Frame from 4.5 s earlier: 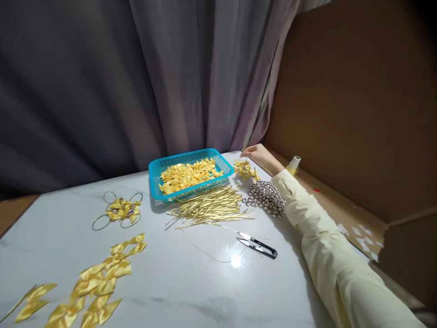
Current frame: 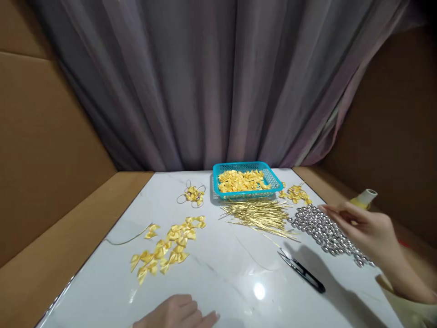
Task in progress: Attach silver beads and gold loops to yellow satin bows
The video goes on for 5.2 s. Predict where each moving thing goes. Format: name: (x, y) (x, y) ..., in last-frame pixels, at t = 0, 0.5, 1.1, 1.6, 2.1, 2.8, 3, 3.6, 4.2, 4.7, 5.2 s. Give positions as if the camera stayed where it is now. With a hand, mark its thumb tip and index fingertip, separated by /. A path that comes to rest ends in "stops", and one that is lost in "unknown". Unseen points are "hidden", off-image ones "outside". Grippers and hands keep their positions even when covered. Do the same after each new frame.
yellow satin bow: (188, 233) (188, 233) (188, 233) (193, 249) (212, 227) stops
needle with thin yellow thread: (251, 257) (251, 257) (251, 257) (251, 257) (251, 257) (251, 257) (263, 249) (266, 245) (260, 243) (256, 237) (254, 228)
right hand: (328, 213)/(329, 217) (296, 224)/(301, 231) (210, 239)/(207, 235) (187, 254)/(189, 253) (223, 244)/(215, 234) (288, 267)/(289, 262) (285, 259)/(290, 262) (281, 274)/(286, 270) (279, 257)/(277, 243) (261, 234)/(261, 245) (260, 230)/(270, 244)

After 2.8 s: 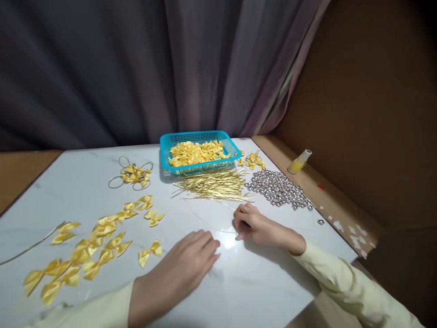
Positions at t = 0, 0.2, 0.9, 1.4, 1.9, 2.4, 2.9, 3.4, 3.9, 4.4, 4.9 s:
needle with thin yellow thread: (208, 223) (214, 226) (214, 223) (208, 223) (202, 219) (200, 209) (204, 206) (204, 211) stops
left hand: (215, 254)/(217, 259) (233, 262)/(231, 304) (211, 208)/(215, 210) (199, 200)/(198, 212) (205, 216)/(202, 236) (202, 205)/(200, 220) (201, 201)/(204, 211) (204, 210)/(205, 222) (202, 209)/(202, 220) (201, 205)/(203, 213) (202, 205)/(204, 208)
right hand: (240, 235)/(240, 231) (236, 229)/(241, 232) (229, 248)/(235, 241) (229, 231)/(227, 218) (209, 214)/(210, 224) (207, 210)/(219, 222) (210, 208)/(211, 196) (219, 208)/(217, 217) (212, 217)/(210, 212) (208, 212)/(214, 223) (200, 212)/(208, 228)

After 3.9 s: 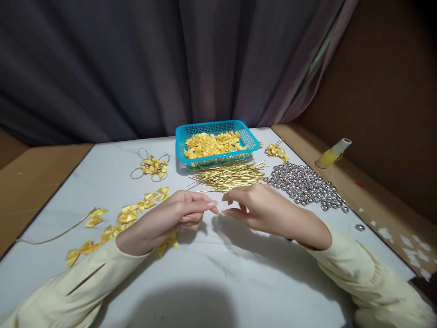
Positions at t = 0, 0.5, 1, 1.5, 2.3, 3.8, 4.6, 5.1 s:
left hand: (217, 204)/(218, 217) (216, 199)/(219, 208) (217, 200)/(219, 202) (225, 214)/(220, 232) (220, 211)/(216, 220) (221, 212)/(213, 231) (211, 205)/(213, 216) (212, 205)/(216, 213)
right hand: (228, 213)/(226, 207) (224, 207)/(231, 220) (215, 207)/(224, 225) (230, 209)/(232, 218) (223, 212)/(230, 223) (220, 205)/(224, 214) (217, 206)/(223, 213) (220, 206)/(223, 217)

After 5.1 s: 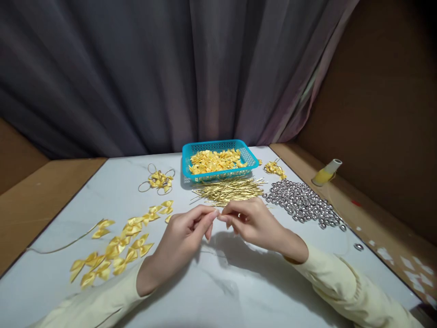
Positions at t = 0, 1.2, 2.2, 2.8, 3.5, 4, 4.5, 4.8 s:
left hand: (215, 217)/(219, 225) (216, 216)/(219, 227) (211, 219)/(217, 215) (207, 217)/(212, 213) (215, 211)/(216, 223) (213, 209)/(211, 221) (215, 207)/(216, 222) (212, 205)/(218, 215)
right hand: (223, 218)/(225, 228) (226, 218)/(231, 229) (218, 218)/(218, 223) (219, 211)/(219, 216) (224, 202)/(224, 206) (224, 215)/(224, 221) (219, 217)/(223, 229) (225, 217)/(230, 231)

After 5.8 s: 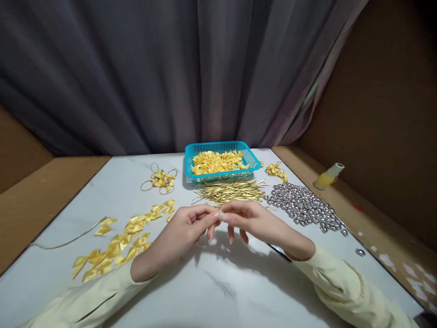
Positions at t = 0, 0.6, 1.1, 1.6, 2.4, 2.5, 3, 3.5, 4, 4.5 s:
left hand: (222, 213)/(217, 233) (217, 213)/(220, 219) (215, 214)/(220, 217) (213, 221)/(219, 221) (213, 227)/(218, 224) (214, 227)/(218, 226) (213, 220)/(218, 228) (221, 216)/(216, 233) (223, 218)/(221, 233) (220, 216)/(220, 226)
right hand: (220, 216)/(215, 225) (220, 217)/(225, 226) (222, 215)/(216, 218) (223, 216)/(217, 208) (218, 213)/(226, 221) (220, 213)/(229, 223) (220, 215)/(230, 222) (220, 212)/(228, 221) (224, 213)/(229, 219) (229, 211)/(233, 212)

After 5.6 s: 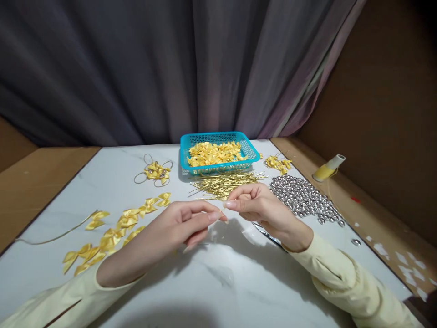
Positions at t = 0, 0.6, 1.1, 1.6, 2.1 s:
needle with thin yellow thread: (223, 209) (222, 207) (222, 209) (222, 220) (222, 223)
left hand: (221, 212)/(226, 226) (221, 211)/(225, 223) (220, 207)/(220, 221) (226, 218)/(223, 234) (224, 217)/(222, 232)
right hand: (226, 206)/(230, 207) (226, 205)/(230, 207) (223, 207)/(217, 186) (220, 232)/(223, 217) (221, 231)/(233, 222)

